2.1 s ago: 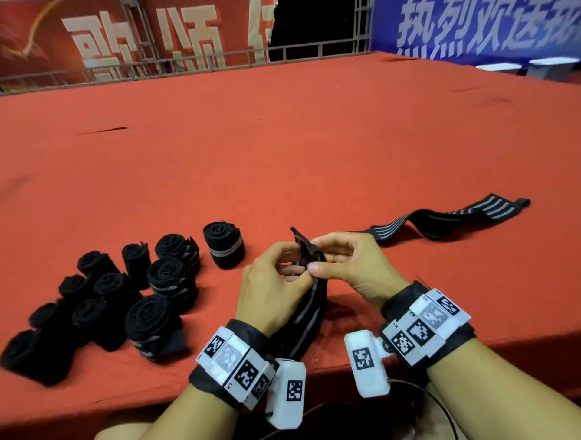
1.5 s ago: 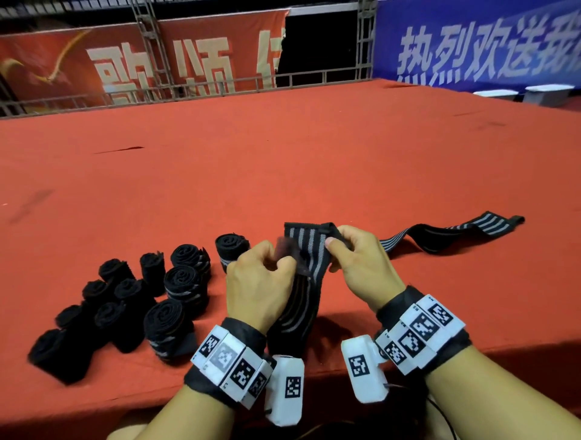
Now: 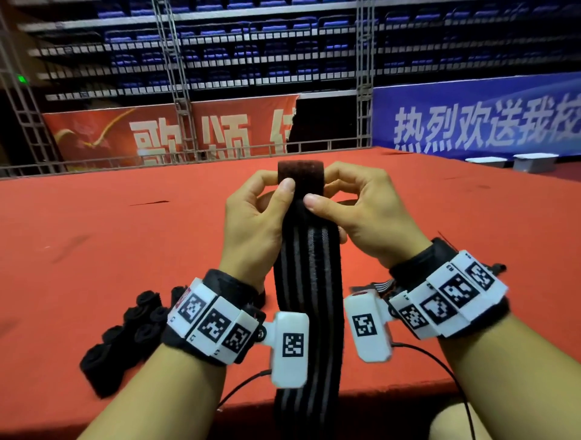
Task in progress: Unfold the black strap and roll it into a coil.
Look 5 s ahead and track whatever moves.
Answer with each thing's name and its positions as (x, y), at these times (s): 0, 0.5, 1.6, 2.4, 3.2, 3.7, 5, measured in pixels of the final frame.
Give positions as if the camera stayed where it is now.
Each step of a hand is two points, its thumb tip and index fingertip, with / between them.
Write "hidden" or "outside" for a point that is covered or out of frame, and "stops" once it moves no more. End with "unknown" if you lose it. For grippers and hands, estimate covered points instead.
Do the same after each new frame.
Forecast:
black strap with grey stripes: (310, 286) (318, 300) (322, 327) (325, 350) (321, 369) (321, 369) hidden
black strap with grey stripes: (386, 288) (386, 288) (386, 288) (386, 288) (387, 220) (349, 219) (317, 259)
left hand: (290, 183)/(297, 184) (305, 215)/(306, 214) (305, 271)/(309, 269) (312, 294)/(309, 277) (352, 277)/(352, 282) (335, 223)/(339, 233) (309, 156)/(321, 159)
right hand: (308, 198)/(311, 195) (312, 220)/(314, 221) (313, 276)/(313, 271) (316, 298)/(312, 286) (371, 270)/(374, 268) (340, 239)/(338, 237) (315, 156)/(325, 172)

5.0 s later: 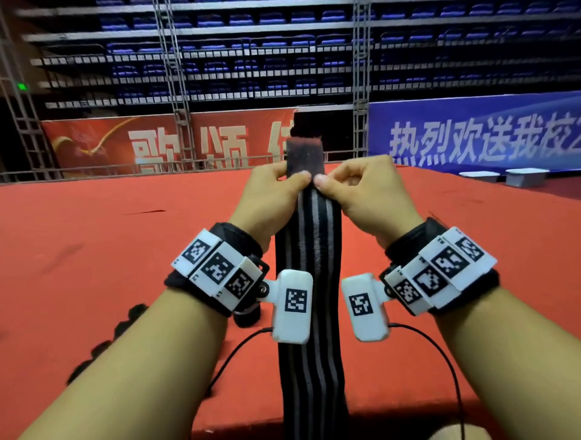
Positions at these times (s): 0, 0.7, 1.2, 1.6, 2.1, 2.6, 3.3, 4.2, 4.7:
black strap with grey stripes: hidden hidden hidden hidden hidden (321, 380) (319, 375) (316, 370) (317, 357)
black strap with grey stripes: (313, 286) (316, 345) (317, 349) (318, 353) (317, 354) (318, 359) (317, 360) (314, 364) (316, 358)
left hand: (306, 177)/(318, 179) (298, 302)/(299, 301) (299, 306)/(297, 307) (299, 303)/(297, 305) (299, 303)/(294, 303) (299, 299)/(295, 302) (296, 306)/(292, 305) (317, 381)/(299, 380) (318, 361)/(306, 352)
right hand: (312, 177)/(322, 192) (322, 292)/(320, 294) (320, 314)/(315, 305) (321, 317)/(318, 300) (320, 314)/(314, 292) (317, 313)/(312, 297) (317, 313)/(312, 297) (312, 373)/(327, 369) (322, 346)/(321, 338)

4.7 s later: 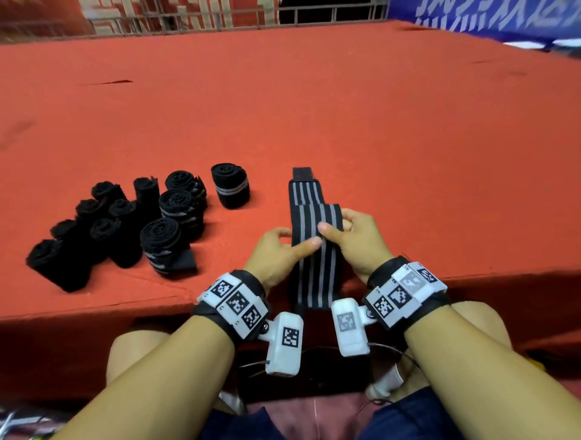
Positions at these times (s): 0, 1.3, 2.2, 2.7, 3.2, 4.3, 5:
black strap with grey stripes: (315, 238) (313, 226) (313, 233) (317, 217) (324, 204) (319, 218) (315, 228)
black strap with grey stripes: (315, 238) (313, 223) (313, 229) (317, 217) (324, 204) (317, 213) (311, 222)
left hand: (317, 241)/(302, 233) (310, 240)/(303, 210) (302, 233)/(303, 236) (304, 194)/(309, 180) (322, 211)/(319, 188) (320, 213)/(315, 209) (314, 226)/(310, 225)
right hand: (322, 226)/(320, 218) (321, 219)/(320, 214) (323, 233)/(324, 221) (324, 215)/(321, 191) (330, 194)/(329, 203) (327, 232)/(325, 203) (319, 244)/(317, 221)

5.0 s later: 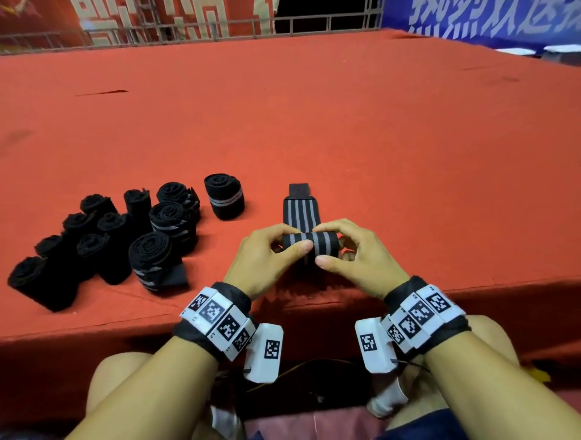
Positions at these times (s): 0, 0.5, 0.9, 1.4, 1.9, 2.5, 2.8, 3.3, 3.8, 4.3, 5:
black strap with grey stripes: (310, 242) (305, 250) (303, 251) (305, 258) (306, 254) (307, 253) (309, 250) (307, 253) (305, 248) (302, 258) (302, 252)
black strap with grey stripes: (307, 236) (303, 239) (302, 238) (302, 244) (305, 245) (306, 249) (308, 248) (307, 253) (305, 248) (302, 258) (302, 252)
left hand: (310, 240)/(306, 238) (305, 252)/(300, 244) (311, 260)/(301, 242) (305, 251)/(303, 253) (305, 255)/(302, 247) (310, 264)/(300, 245) (307, 252)/(303, 244) (305, 251)/(296, 239) (315, 268)/(295, 240) (316, 287)/(300, 236) (310, 257)/(296, 244)
right hand: (315, 258)/(313, 234) (311, 251)/(310, 239) (309, 262)/(307, 243) (309, 264)/(309, 243) (309, 254)/(307, 244) (309, 254)/(308, 239) (312, 256)/(310, 242) (310, 270)/(308, 236) (311, 252)/(311, 229) (311, 237)/(327, 262) (305, 256)/(304, 243)

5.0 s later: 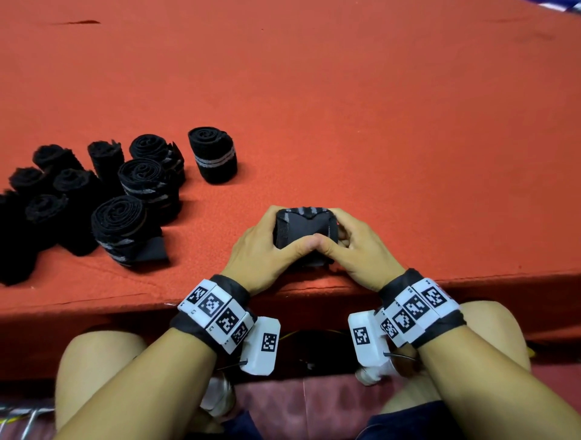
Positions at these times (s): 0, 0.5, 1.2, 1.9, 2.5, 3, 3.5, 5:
black strap with grey stripes: (306, 230) (301, 228) (226, 200) (217, 214) (212, 217) (206, 219) (203, 219) outside
black strap with grey stripes: (306, 230) (301, 228) (226, 200) (217, 214) (212, 217) (206, 219) (203, 219) outside
coiled black strap with loose tab: (126, 230) (126, 230) (126, 230) (126, 230) (136, 218) (140, 221) (169, 229) outside
left hand: (317, 237)/(299, 219) (308, 232)/(291, 216) (256, 234)/(214, 197) (221, 260)/(200, 207) (146, 212)/(124, 183) (153, 222)/(122, 185) (183, 240)/(161, 204) outside
right hand: (310, 235)/(309, 218) (306, 230)/(304, 216) (229, 219)/(243, 194) (212, 245)/(222, 204) (199, 225)/(222, 172) (181, 233)/(198, 175) (200, 248)/(204, 190) outside

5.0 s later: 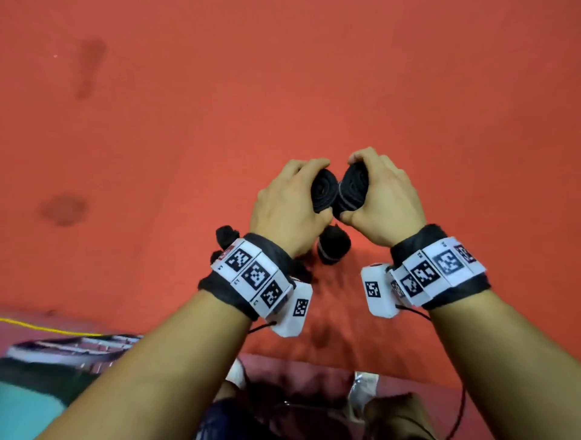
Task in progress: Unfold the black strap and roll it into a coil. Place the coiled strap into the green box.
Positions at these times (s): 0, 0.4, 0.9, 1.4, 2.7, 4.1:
black strap with grey stripes: (352, 189) (108, 216) outside outside hidden hidden
black strap with grey stripes: (352, 189) (108, 216) outside outside hidden hidden
coiled black strap with loose tab: (324, 191) (93, 236) outside outside outside hidden
left hand: (328, 207)/(328, 159) (118, 258)/(99, 207) outside outside outside (316, 272)/(283, 252)
right hand: (345, 213)/(350, 165) (153, 247)/(136, 193) outside outside outside (335, 255)/(329, 225)

